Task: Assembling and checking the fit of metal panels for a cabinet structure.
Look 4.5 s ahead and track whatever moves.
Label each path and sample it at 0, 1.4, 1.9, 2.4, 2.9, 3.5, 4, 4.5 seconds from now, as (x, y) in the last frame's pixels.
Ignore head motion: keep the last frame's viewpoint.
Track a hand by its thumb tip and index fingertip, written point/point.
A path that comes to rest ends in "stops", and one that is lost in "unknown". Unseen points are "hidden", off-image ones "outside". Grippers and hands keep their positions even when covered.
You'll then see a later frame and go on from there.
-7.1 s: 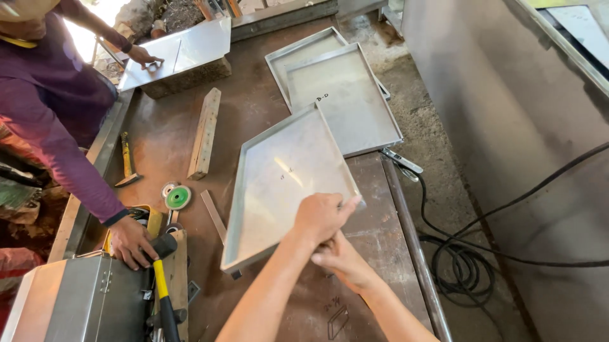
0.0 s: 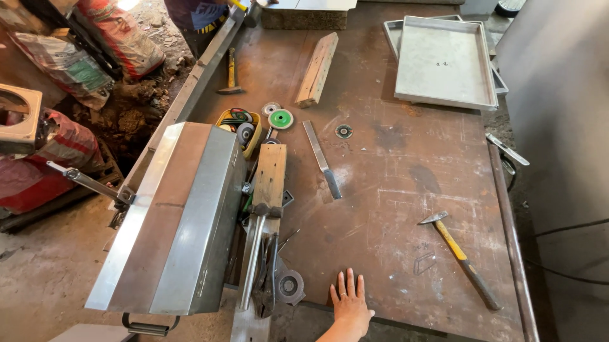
left hand: (373, 314)/(360, 276) (374, 312)/(360, 275) (374, 314)/(361, 276) (372, 312)/(359, 273) (426, 303)/(404, 281) (469, 304)/(435, 290) (447, 278)/(437, 292) (335, 191)/(315, 190)

